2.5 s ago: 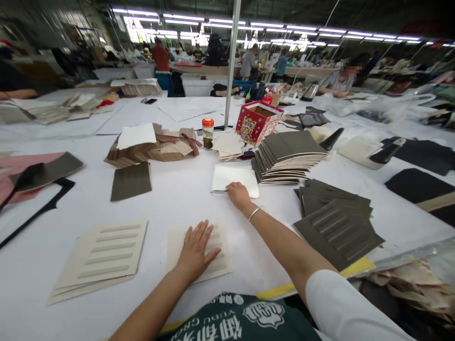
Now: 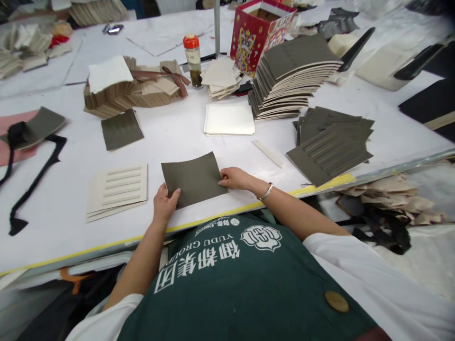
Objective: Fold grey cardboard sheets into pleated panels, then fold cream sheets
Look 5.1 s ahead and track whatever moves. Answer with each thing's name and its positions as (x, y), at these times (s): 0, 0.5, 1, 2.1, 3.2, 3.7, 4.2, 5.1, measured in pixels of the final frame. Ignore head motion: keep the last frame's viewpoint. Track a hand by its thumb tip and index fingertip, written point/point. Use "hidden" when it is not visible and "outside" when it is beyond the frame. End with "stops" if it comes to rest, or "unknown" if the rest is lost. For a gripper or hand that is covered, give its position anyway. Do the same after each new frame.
left hand: (179, 190)/(176, 183) (180, 187)/(179, 185) (181, 187)/(180, 184) (182, 189)/(181, 185) (194, 194)/(193, 180) (220, 197)/(223, 193) (226, 188)/(220, 192) (225, 189)/(220, 192)
right hand: (221, 184)/(226, 182) (222, 181)/(224, 179) (224, 182)/(225, 181) (225, 184)/(224, 183) (224, 185)/(224, 183) (223, 175)/(227, 178) (219, 173)/(226, 177) (226, 180)/(228, 183)

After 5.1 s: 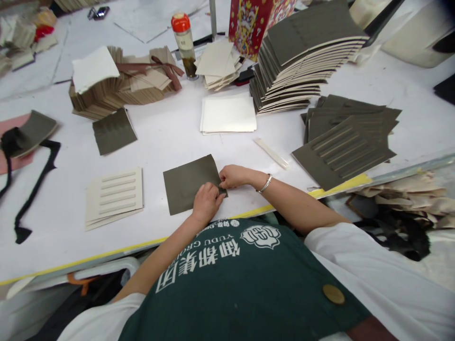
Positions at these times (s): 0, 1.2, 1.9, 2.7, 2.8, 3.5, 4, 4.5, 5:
grey sheet with white backing: (193, 185) (193, 183) (195, 183) (196, 181) (195, 181) (196, 179) stops
left hand: (223, 195)/(218, 199) (223, 195)/(219, 189) (225, 195)/(223, 186) (225, 195)/(222, 188) (225, 195)/(222, 186) (223, 206)/(226, 199) (222, 203)/(226, 198) (221, 202)/(227, 195) (226, 197)/(219, 192)
right hand: (225, 186)/(227, 188) (220, 176)/(224, 179) (224, 176)/(225, 179) (225, 180)/(227, 182) (226, 180)/(227, 182) (218, 185)/(225, 186) (228, 182)/(230, 183) (228, 182)/(229, 183) (219, 182)/(224, 183)

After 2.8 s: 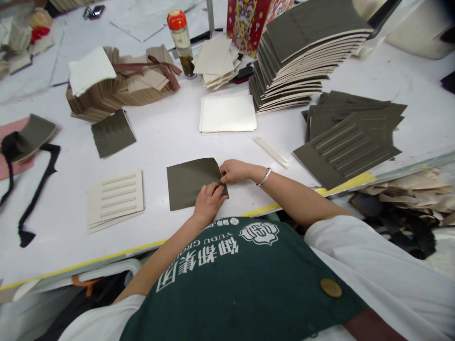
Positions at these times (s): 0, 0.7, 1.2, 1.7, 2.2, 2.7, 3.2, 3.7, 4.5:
grey sheet with white backing: (196, 183) (196, 181) (199, 178) (198, 179) (197, 179) (188, 179) (125, 186) (148, 207) (110, 139)
left hand: (225, 196)/(222, 187) (223, 208)/(227, 200) (223, 204)/(226, 199) (222, 203)/(227, 196) (227, 199)/(220, 193) (215, 187)/(212, 189) (79, 205)/(82, 209) (196, 212)/(194, 199) (127, 191)/(135, 172)
right hand: (226, 181)/(227, 182) (219, 187)/(225, 187) (229, 183)/(230, 184) (228, 183)/(230, 184) (219, 183)/(224, 184) (214, 178)/(215, 182) (218, 186)/(212, 179) (172, 206)/(173, 196) (155, 160)/(150, 157)

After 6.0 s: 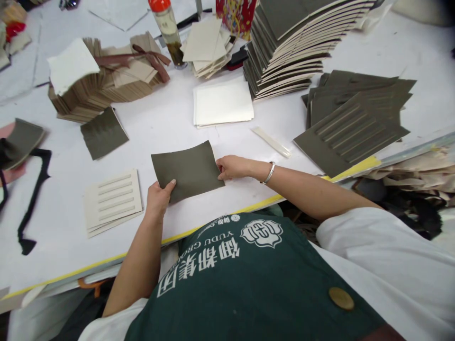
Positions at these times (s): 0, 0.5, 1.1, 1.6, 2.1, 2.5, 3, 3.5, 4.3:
left hand: (176, 181)/(171, 177) (176, 180)/(172, 176) (177, 179)/(173, 177) (170, 185)/(167, 189) (168, 191)/(164, 195) (168, 190)/(165, 195) (169, 191)/(166, 195) (183, 207)/(190, 196) (216, 196)/(220, 187)

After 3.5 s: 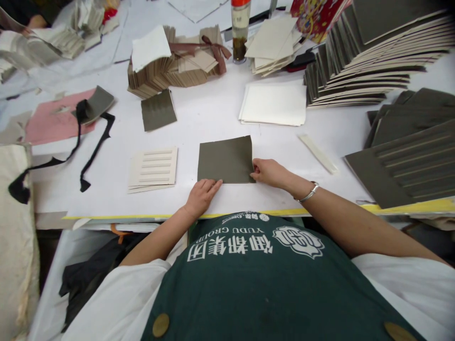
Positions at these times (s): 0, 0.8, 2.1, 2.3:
left hand: (211, 189)/(220, 181) (245, 188)/(250, 181) (252, 176)/(251, 176) (251, 176)/(250, 176)
right hand: (253, 175)/(254, 173) (253, 173)/(253, 171) (254, 154)/(254, 156) (252, 148)/(254, 150)

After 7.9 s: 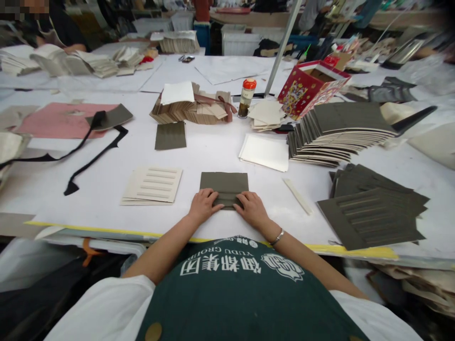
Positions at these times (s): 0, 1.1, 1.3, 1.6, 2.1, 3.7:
cream flat creasing stick: (297, 195) (297, 195) (297, 195) (297, 195) (297, 195) (252, 167)
left hand: (223, 205)/(218, 196) (220, 186)/(217, 184) (208, 181)/(205, 180) (225, 183)/(226, 178) (215, 181)/(215, 175) (218, 191)/(214, 178)
right hand: (235, 203)/(236, 197) (235, 187)/(236, 186) (241, 186)/(244, 184) (228, 182)/(224, 178) (250, 183)/(243, 178) (247, 161)/(246, 171)

